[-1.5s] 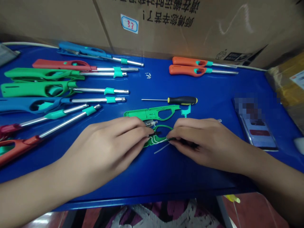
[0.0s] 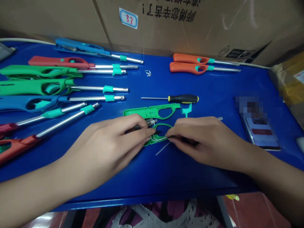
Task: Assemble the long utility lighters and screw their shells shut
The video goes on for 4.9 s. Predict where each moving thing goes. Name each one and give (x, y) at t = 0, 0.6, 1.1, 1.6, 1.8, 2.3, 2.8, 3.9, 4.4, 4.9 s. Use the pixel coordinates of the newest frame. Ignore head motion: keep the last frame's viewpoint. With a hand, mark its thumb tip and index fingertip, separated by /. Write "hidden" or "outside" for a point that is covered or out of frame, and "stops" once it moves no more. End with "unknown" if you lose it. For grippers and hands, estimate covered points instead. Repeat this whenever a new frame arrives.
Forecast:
right hand: (175, 138)/(169, 141) (175, 139)/(172, 143) (175, 139)/(169, 140) (176, 139)/(172, 142) (176, 139)/(175, 145) (175, 138)/(170, 141) (175, 139)/(170, 142) (175, 137)/(170, 140) stops

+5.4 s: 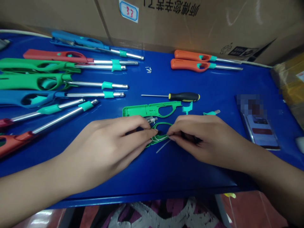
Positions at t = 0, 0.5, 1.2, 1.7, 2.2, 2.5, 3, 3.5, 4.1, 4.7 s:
left hand: (148, 141)/(157, 135) (147, 141)/(157, 137) (147, 142)/(159, 133) (146, 141)/(159, 133) (144, 140)/(161, 138) (146, 140)/(159, 139) (147, 142)/(156, 142) (149, 142)/(157, 142) (149, 142)/(156, 143) (147, 142)/(155, 143)
right hand: (174, 136)/(169, 139) (176, 137)/(171, 141) (177, 136)/(173, 141) (176, 135)/(168, 138) (175, 134)/(169, 137) (174, 134)/(169, 139) (175, 135)/(170, 139) (176, 132)/(174, 137) (176, 135)/(175, 142) (173, 140)/(165, 140)

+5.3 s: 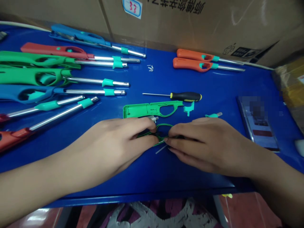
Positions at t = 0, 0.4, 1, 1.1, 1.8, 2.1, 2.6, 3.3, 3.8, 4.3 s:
open green lighter body with wires and metal nozzle: (159, 135) (159, 135) (159, 136) (158, 136) (154, 137) (153, 137) (152, 138) stops
teal plastic trigger piece: (189, 108) (189, 108) (182, 117) (180, 117) (166, 130) (164, 133) (163, 135) stops
left hand: (150, 142)/(155, 143) (148, 144)/(157, 141) (148, 139)/(155, 140) (148, 140)/(155, 140) (143, 138)/(149, 135) (144, 138)/(150, 135) (144, 138)/(149, 136) (146, 139)/(150, 136) (146, 143)/(148, 140) (148, 142)/(148, 139)
right hand: (173, 146)/(168, 145) (178, 132)/(176, 132) (187, 118)/(187, 117) (186, 120)/(188, 120) (177, 134)/(176, 136) (175, 137)/(175, 137) (174, 140)/(172, 140) (173, 135)/(173, 141) (172, 140)/(172, 143) (171, 141)/(172, 142)

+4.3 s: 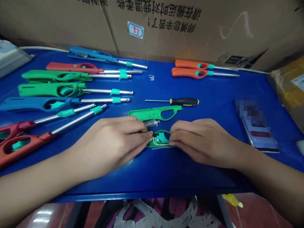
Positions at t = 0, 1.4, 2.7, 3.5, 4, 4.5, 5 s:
left hand: (151, 142)/(151, 141) (150, 139)/(151, 138) (149, 140)/(159, 138) (148, 143)/(155, 144) (148, 142)/(154, 142) (144, 145)/(152, 142) (136, 149)/(154, 137)
right hand: (172, 142)/(173, 143) (172, 137)/(171, 139) (167, 135)/(168, 138) (170, 144)/(169, 146) (169, 144)/(169, 145) (170, 143)/(173, 146) (170, 139)/(176, 142)

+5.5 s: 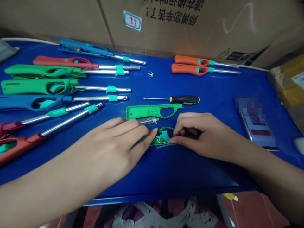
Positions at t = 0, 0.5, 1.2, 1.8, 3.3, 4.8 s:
teal plastic trigger piece: (164, 136) (164, 136) (161, 135) (159, 131) (162, 133) (165, 133)
left hand: (137, 145)/(153, 139) (140, 148)/(154, 138) (143, 149)/(156, 135) (139, 145)/(160, 136) (142, 147)/(156, 137) (145, 147)/(158, 140)
right hand: (171, 138)/(177, 141) (171, 138)/(176, 141) (191, 134)/(189, 135) (184, 134)/(181, 133) (171, 144)/(163, 143) (179, 147)/(176, 143)

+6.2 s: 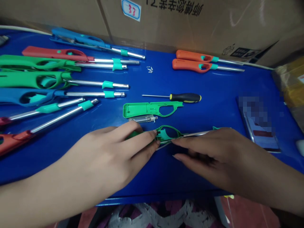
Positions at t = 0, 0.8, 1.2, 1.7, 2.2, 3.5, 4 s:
left hand: (144, 153)/(157, 143) (145, 152)/(158, 143) (145, 153)/(157, 143) (145, 153)/(157, 143) (144, 152)/(156, 143) (149, 150)/(163, 140) (145, 148)/(161, 137)
right hand: (178, 155)/(178, 157) (178, 155)/(174, 151) (181, 157)/(170, 145) (180, 160)/(171, 146) (181, 162)/(172, 144) (180, 139)/(177, 141) (175, 144)/(165, 126)

